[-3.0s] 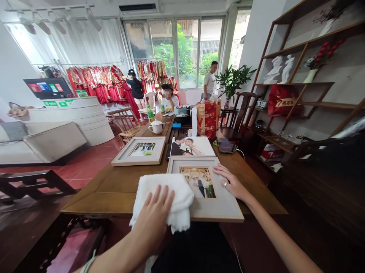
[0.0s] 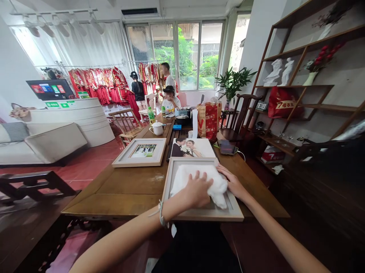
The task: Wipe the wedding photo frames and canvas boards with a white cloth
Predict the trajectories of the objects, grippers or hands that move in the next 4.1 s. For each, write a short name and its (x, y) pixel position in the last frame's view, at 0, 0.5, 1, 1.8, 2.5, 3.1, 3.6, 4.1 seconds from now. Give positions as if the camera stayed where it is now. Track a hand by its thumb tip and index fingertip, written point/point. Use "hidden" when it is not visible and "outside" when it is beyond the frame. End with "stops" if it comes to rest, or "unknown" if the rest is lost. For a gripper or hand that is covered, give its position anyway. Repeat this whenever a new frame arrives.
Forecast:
white cloth: (198, 184) (188, 224) (162, 187) (170, 163) (174, 176) (179, 219) (201, 196) (180, 197)
left hand: (205, 197)/(213, 181) (187, 260)/(203, 219) (156, 204)/(171, 179) (170, 173)/(183, 160) (173, 189)/(186, 172) (175, 247)/(196, 209) (206, 215)/(213, 189) (188, 215)/(195, 192)

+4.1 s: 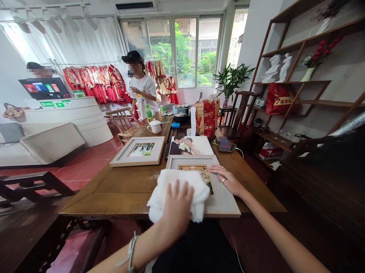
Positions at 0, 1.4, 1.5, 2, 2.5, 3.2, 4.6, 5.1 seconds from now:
white cloth: (179, 195) (197, 160) (192, 164) (201, 228) (180, 168) (172, 178) (183, 171) (198, 215)
left hand: (186, 212)/(193, 189) (200, 167)/(203, 160) (195, 172)/(199, 165) (202, 268)/(221, 235) (185, 176)/(193, 162) (174, 191)/(185, 175) (184, 182)/(196, 168) (199, 239)/(216, 208)

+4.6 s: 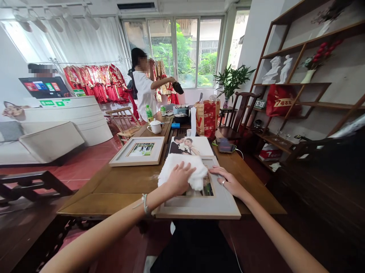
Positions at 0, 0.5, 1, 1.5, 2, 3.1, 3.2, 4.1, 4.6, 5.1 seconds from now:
white cloth: (182, 171) (197, 216) (190, 182) (207, 162) (168, 165) (182, 217) (183, 222) (201, 210) (188, 163) (195, 186)
left hand: (183, 183)/(196, 168) (199, 241)/(215, 209) (194, 196)/(202, 177) (213, 169)/(217, 160) (174, 174)/(183, 165) (182, 248)/(198, 209) (184, 262)/(202, 216) (198, 233)/(222, 211) (189, 174)/(203, 162) (202, 189)/(204, 184)

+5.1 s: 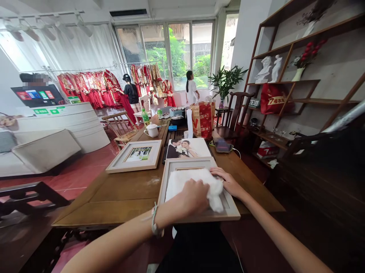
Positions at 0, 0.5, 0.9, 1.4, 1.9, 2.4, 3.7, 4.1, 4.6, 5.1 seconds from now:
white cloth: (194, 188) (187, 204) (174, 170) (191, 212) (164, 196) (117, 196) stops
wood-framed wedding photo: (194, 185) (193, 185) (194, 185) (194, 186) (194, 185) (194, 185) (143, 143) (137, 150) stops
left hand: (201, 191)/(203, 185) (193, 222)/(205, 202) (178, 181)/(187, 165) (198, 238)/(210, 204) (162, 205)/(179, 191) (111, 214)/(135, 186) (122, 155)/(120, 155) unknown
right hand: (217, 180)/(208, 176) (217, 180)/(207, 176) (216, 180)/(208, 176) (216, 180)/(208, 176) (217, 180)/(210, 172) (225, 192)/(228, 179) (164, 148)/(167, 149) (155, 155)/(158, 156) stops

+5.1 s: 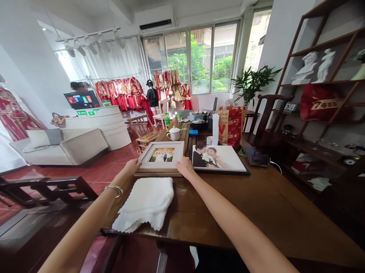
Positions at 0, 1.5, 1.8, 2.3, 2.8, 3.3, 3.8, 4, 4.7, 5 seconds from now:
white cloth: (146, 202) (146, 202) (146, 202) (146, 202) (146, 202) (146, 202) (146, 202) (145, 197) (213, 200) (208, 185)
white wedding portrait canvas board: (217, 158) (218, 161) (229, 182) (234, 204) (237, 205) (237, 204) (233, 204) stops
right hand: (178, 163)/(181, 162) (236, 159)/(238, 157) (255, 179)/(252, 174) (266, 209)/(263, 198) (253, 192)/(252, 181) (244, 187)/(239, 178) stops

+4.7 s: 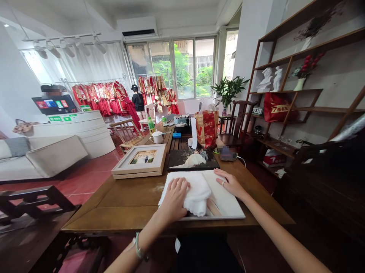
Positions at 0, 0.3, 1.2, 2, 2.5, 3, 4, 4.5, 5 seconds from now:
white cloth: (186, 192) (183, 180) (180, 201) (187, 206) (197, 189) (212, 223) (211, 194) (208, 230) (193, 217)
white wedding portrait canvas board: (204, 194) (204, 194) (206, 202) (205, 196) stops
left hand: (182, 206)/(192, 189) (180, 194)/(192, 177) (176, 221)/(189, 192) (189, 221)/(196, 192) (201, 204)/(203, 181) (220, 249)/(222, 208) (224, 213)/(218, 185) (216, 257)/(214, 211) (194, 238)/(199, 201)
right hand: (216, 178)/(213, 172) (216, 179)/(213, 172) (217, 178)/(211, 174) (217, 177)/(211, 173) (216, 181)/(211, 172) (217, 177)/(212, 172) (225, 170)/(215, 166) (215, 181)/(211, 174) (219, 175)/(211, 173)

